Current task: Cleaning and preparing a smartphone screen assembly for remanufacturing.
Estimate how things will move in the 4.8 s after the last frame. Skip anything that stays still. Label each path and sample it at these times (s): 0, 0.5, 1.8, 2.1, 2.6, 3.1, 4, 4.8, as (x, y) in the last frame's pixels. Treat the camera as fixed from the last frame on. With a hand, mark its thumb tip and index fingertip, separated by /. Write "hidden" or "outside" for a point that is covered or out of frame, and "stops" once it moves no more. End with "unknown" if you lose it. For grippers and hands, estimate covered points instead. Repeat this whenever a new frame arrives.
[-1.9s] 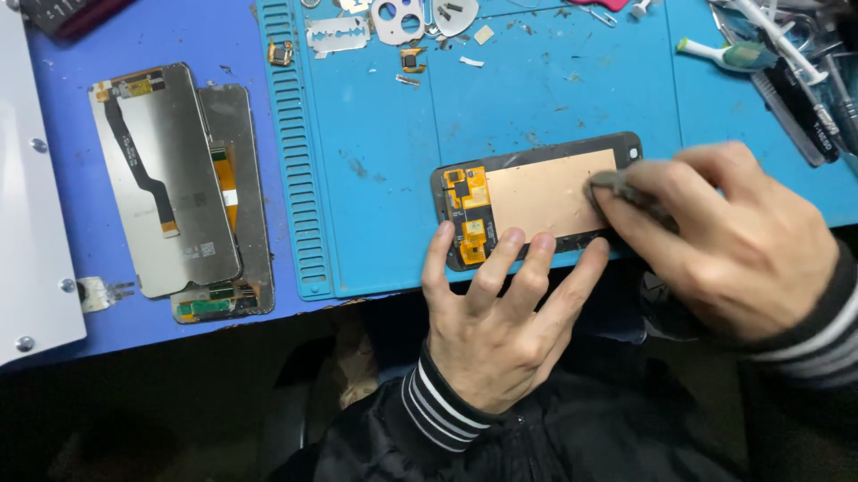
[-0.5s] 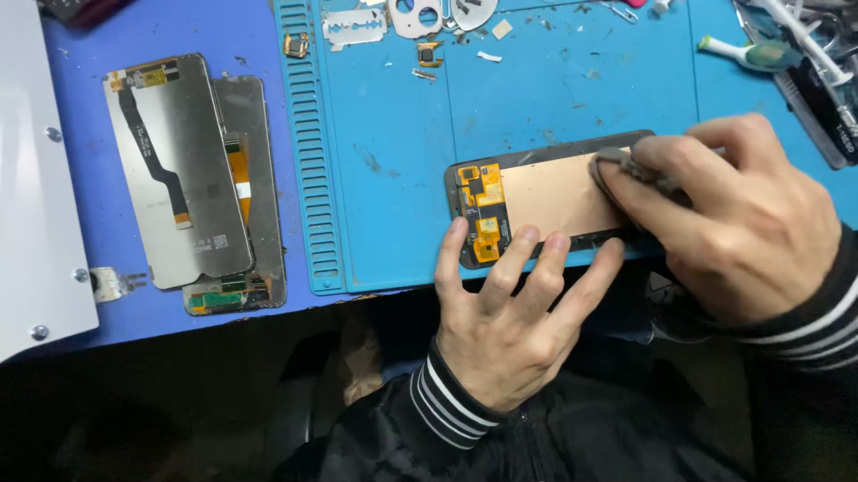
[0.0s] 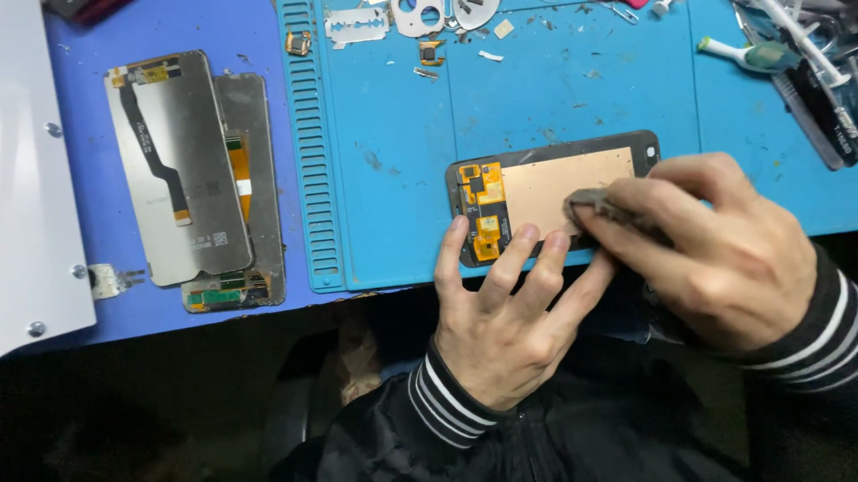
copper-backed phone screen assembly: (554, 197) (551, 199) (545, 192) (537, 196) (505, 154) (568, 160) stops
grey cleaning cloth: (610, 212) (680, 194) (700, 331) (654, 353) (649, 342) (658, 378) (479, 241) (98, 233)
left hand: (578, 289)/(608, 254) (572, 286)/(610, 246) (552, 238)/(505, 132) (542, 215)/(515, 151) (500, 215)/(461, 138) (557, 237)/(581, 153) (473, 278)/(439, 273) outside/(69, 190)
right hand: (627, 243)/(584, 199) (719, 207)/(651, 181) (721, 324)/(676, 322) (667, 346)/(641, 349) (659, 336)/(639, 338) (667, 378)/(641, 379) (516, 181)/(514, 107) outside

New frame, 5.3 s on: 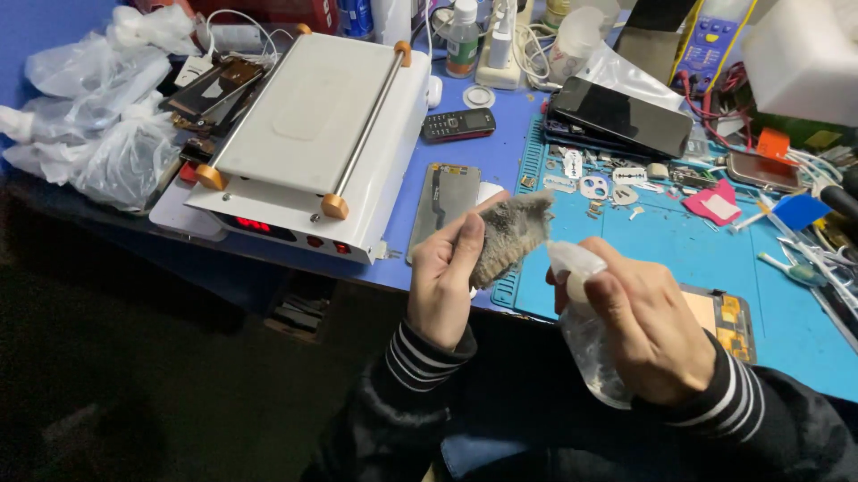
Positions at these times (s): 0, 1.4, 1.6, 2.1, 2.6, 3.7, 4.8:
grey cleaning cloth: (509, 234) (629, 335) (705, 394) (740, 400) (711, 329) (684, 319) (668, 314)
clear spray bottle: (590, 328) (577, 93) (577, 93) (577, 93) hidden hidden hidden
left hand: (475, 216)/(503, 192) (626, 301)/(618, 294) (694, 350)/(669, 335) (726, 400)/(713, 420) (697, 390)/(719, 363) (693, 394)/(715, 375) (694, 388)/(711, 366)
right hand: (598, 274)/(555, 290) (644, 326)/(639, 327) (719, 379)/(704, 382) (718, 396)/(721, 379) (737, 365)/(689, 324) (700, 342)/(663, 318) (680, 327)/(650, 307)

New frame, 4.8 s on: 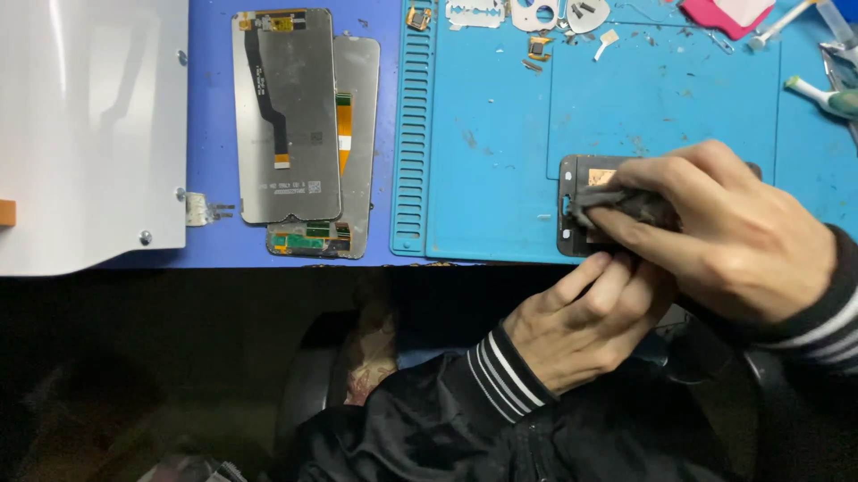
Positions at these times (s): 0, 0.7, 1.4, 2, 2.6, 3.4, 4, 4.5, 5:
grey cleaning cloth: (623, 210) (658, 237) (646, 223) (645, 238) (622, 216) (623, 208) (636, 193) (662, 227) (656, 226)
left hand: (647, 312)/(674, 274) (650, 311)/(682, 277) (651, 302)/(686, 262) (652, 302)/(676, 262) (642, 303)/(665, 269) (624, 296)/(679, 276) (631, 304)/(678, 272) (643, 309)/(681, 277) (637, 323)/(678, 279)
right hand: (639, 230)/(599, 201) (660, 253)/(611, 223) (684, 235)/(609, 217) (673, 241)/(613, 235) (653, 225)/(597, 204) (660, 224)/(603, 201) (655, 218)/(614, 189) (696, 234)/(625, 222) (694, 241)/(622, 225)

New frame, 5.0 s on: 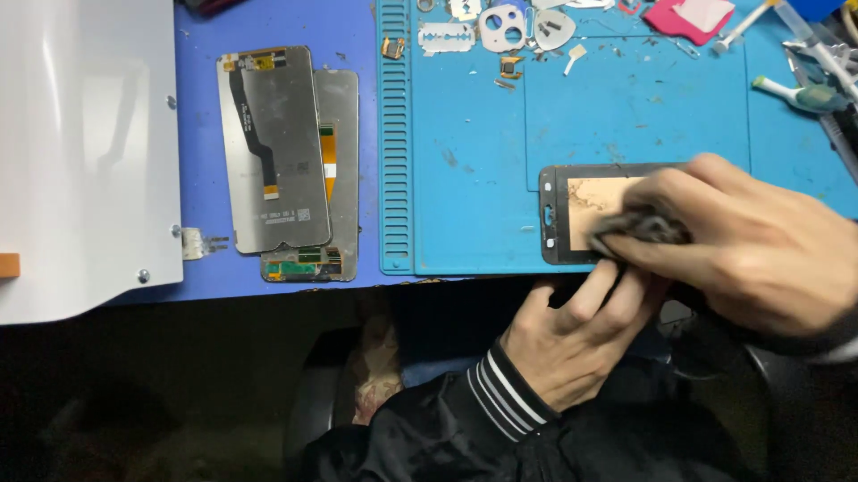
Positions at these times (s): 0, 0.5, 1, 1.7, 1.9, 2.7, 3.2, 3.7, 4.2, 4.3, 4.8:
grey cleaning cloth: (639, 230) (597, 203) (643, 217) (613, 204) (602, 196) (601, 205) (622, 232) (627, 244) (616, 208) (614, 225) (621, 237)
left hand: (628, 326)/(665, 281) (625, 326)/(666, 285) (632, 323)/(669, 277) (624, 322)/(669, 282) (623, 326)/(663, 294) (626, 328)/(662, 289) (617, 325)/(657, 294) (615, 324)/(653, 293) (614, 310)/(660, 279) (614, 306)/(656, 285) (621, 313)/(659, 282)
right hand: (677, 243)/(607, 231) (588, 238)/(580, 204) (674, 228)/(615, 213) (639, 224)/(585, 201) (597, 224)/(572, 194) (626, 213)/(574, 201) (644, 249)/(588, 227) (661, 259)/(588, 238) (630, 230)/(577, 204) (642, 237)/(580, 219) (661, 249)/(591, 230)

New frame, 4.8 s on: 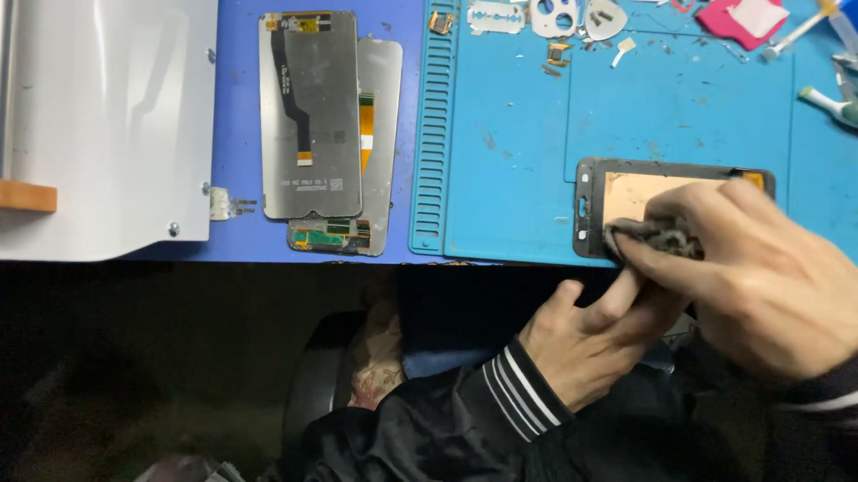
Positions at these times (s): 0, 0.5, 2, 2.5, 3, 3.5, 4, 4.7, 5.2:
grey cleaning cloth: (654, 240) (653, 226) (684, 228) (647, 180) (639, 174) (673, 208) (703, 223) (636, 178) (636, 162)
left hand: (644, 315)/(688, 287) (637, 311)/(684, 285) (650, 328)/(689, 287) (647, 330)/(689, 296) (646, 326)/(675, 298) (652, 322)/(692, 286) (655, 319)/(702, 274) (637, 340)/(686, 307) (642, 332)/(678, 305)
right hand: (694, 255)/(624, 230) (675, 241)/(618, 219) (705, 239)/(647, 211) (673, 210)/(621, 168) (656, 195)/(614, 163) (688, 222)/(637, 201) (727, 232)/(661, 218) (621, 208)/(607, 166) (651, 179)/(608, 154)

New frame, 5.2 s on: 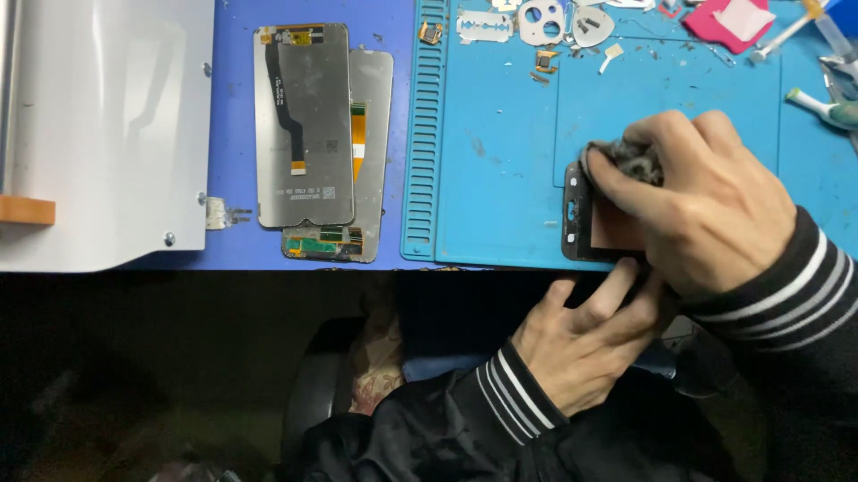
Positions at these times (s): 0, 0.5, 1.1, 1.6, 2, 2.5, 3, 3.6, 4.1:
grey cleaning cloth: (623, 161) (622, 158) (625, 170) (626, 176) (633, 191) (626, 174) (621, 183) (611, 187) (635, 228)
left hand: (633, 331)/(669, 304) (633, 332)/(673, 299) (624, 334)/(670, 305) (628, 332)/(669, 305) (627, 329)/(679, 294) (624, 318)/(680, 297) (613, 314)/(644, 292) (589, 309)/(653, 277) (574, 314)/(654, 273)
right hand: (638, 178)/(595, 153) (629, 178)/(592, 149) (615, 207)/(594, 169) (601, 223)/(584, 177) (652, 211)/(592, 190) (603, 212)/(588, 172) (655, 205)/(589, 178) (651, 206)/(577, 175) (663, 240)/(587, 208)

